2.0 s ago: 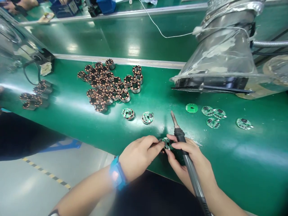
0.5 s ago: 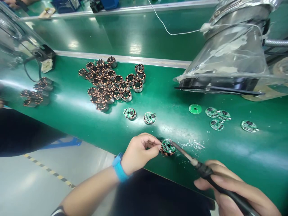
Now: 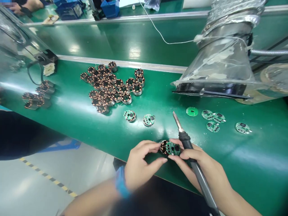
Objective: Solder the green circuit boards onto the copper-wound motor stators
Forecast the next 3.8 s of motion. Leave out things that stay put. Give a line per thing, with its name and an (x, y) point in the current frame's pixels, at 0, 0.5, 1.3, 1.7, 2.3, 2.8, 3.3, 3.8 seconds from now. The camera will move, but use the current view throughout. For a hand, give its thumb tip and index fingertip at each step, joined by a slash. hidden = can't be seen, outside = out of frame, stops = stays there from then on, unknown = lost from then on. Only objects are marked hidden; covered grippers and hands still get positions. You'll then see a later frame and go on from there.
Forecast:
soldering iron: (194, 163) (188, 167) (287, 144) (235, 152) (259, 150) (233, 157) (179, 145) (184, 141)
stator with green board attached: (149, 120) (149, 120) (156, 119) (161, 114) (164, 24) (92, 38) stops
round green circuit board: (173, 148) (167, 150) (154, 131) (156, 127) (124, 91) (81, 42) stops
copper-wound motor stator: (165, 148) (165, 148) (150, 133) (151, 131) (141, 84) (134, 51) stops
round green circuit board: (243, 128) (243, 128) (257, 127) (170, 144) (170, 144) (170, 144) (167, 144) (172, 137)
copper-wound motor stator: hidden hidden hidden hidden hidden hidden (129, 100) (157, 139)
left hand: (164, 156)/(163, 144) (164, 154)/(160, 143) (157, 138)/(162, 114) (153, 133)/(164, 120) (159, 51)/(154, 34) (142, 66)/(137, 57) (130, 106)/(130, 104) (146, 146)/(142, 136)
right hand: (174, 157)/(178, 156) (171, 157)/(174, 158) (252, 137)/(269, 132) (213, 145)/(221, 144) (225, 137)/(243, 139) (204, 152)/(212, 155) (172, 147)/(170, 146) (174, 140)/(175, 138)

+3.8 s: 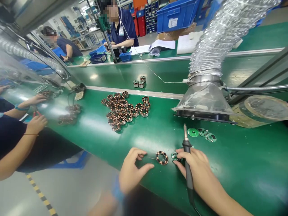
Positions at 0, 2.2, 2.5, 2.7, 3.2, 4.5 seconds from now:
soldering iron: (188, 162) hidden (195, 187) (182, 173) (177, 173) (185, 185)
round green circuit board: (176, 157) (162, 158) (161, 158) (161, 157) (160, 156) (163, 157)
left hand: (153, 165)/(149, 154) (154, 162)/(158, 165) (154, 162)/(158, 165) (154, 163)/(158, 165) (155, 155)/(160, 153) (156, 156)/(157, 158)

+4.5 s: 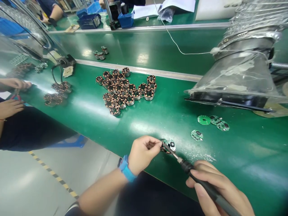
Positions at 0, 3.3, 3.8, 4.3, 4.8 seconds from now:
soldering iron: (198, 178) (205, 187) (209, 181) (215, 173) (196, 171)
round green circuit board: (169, 145) (172, 149) (171, 149) (171, 149) (175, 150)
copper-wound motor stator: (166, 148) (170, 152) stops
left hand: (161, 143)/(162, 146) (161, 155)/(163, 160) (161, 155)/(162, 160) (162, 148)/(163, 146) (165, 155)/(174, 152)
right hand: (198, 180)/(193, 172) (208, 200)/(204, 188) unknown

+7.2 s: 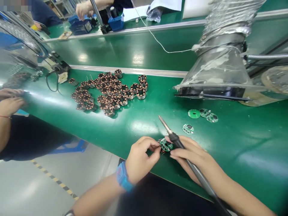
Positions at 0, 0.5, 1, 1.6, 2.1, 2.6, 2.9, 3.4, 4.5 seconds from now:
soldering iron: (188, 160) (192, 162) (178, 158) (202, 143) (198, 157) (179, 160) (181, 160) (188, 175) hidden
round green circuit board: (166, 144) (170, 147) (163, 147) (154, 117) stops
copper-wound motor stator: (164, 148) (164, 145) (160, 147) (154, 120) stops
round green circuit board: (188, 129) (188, 129) (188, 129) (184, 131) (175, 144) (159, 144) stops
copper-wound motor stator: hidden hidden hidden (107, 111) (158, 144) (157, 147) stops
left hand: (158, 149)/(161, 147) (160, 151)/(165, 145) (160, 152)/(154, 129) (113, 116)/(111, 113) (149, 151)/(149, 145) (153, 148)/(159, 145) (150, 147)/(154, 142) (150, 149)/(154, 149) (150, 149)/(155, 151)
right hand: (177, 155)/(171, 153) (171, 153)/(179, 152) (167, 152)/(166, 147) (193, 139)/(186, 136) (181, 151)/(180, 148) (167, 152)/(161, 145) (168, 153)/(163, 145) (190, 180)/(189, 175) unknown

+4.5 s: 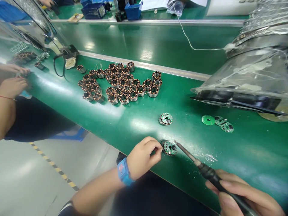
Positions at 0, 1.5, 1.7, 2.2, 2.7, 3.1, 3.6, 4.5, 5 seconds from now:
soldering iron: hidden (204, 187) (203, 186) (203, 184) (204, 170) (193, 168) (214, 181) (217, 191) (191, 165)
left hand: (158, 150)/(164, 153) (167, 151)/(164, 149) (165, 151)/(164, 149) (164, 151)/(163, 149) (164, 143)/(163, 140) (164, 150)/(171, 146) (165, 147)/(164, 148) (165, 151)/(166, 150) (163, 151)/(169, 155)

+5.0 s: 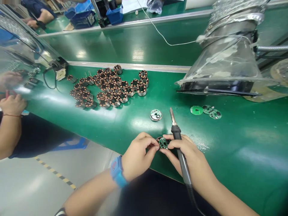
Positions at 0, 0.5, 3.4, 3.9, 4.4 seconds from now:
soldering iron: (181, 156) (202, 169) hidden outside (243, 157)
round green circuit board: (163, 143) (165, 143) (168, 144) (177, 146) (178, 146)
copper-wound motor stator: (162, 145) (162, 146) (165, 145) (174, 148) (173, 146)
left hand: (155, 146)/(161, 149) (159, 147)/(160, 147) (161, 148)/(158, 144) (170, 147)/(167, 145) (172, 159)/(167, 143)
right hand: (165, 148)/(167, 148) (203, 188)/(196, 165) unknown

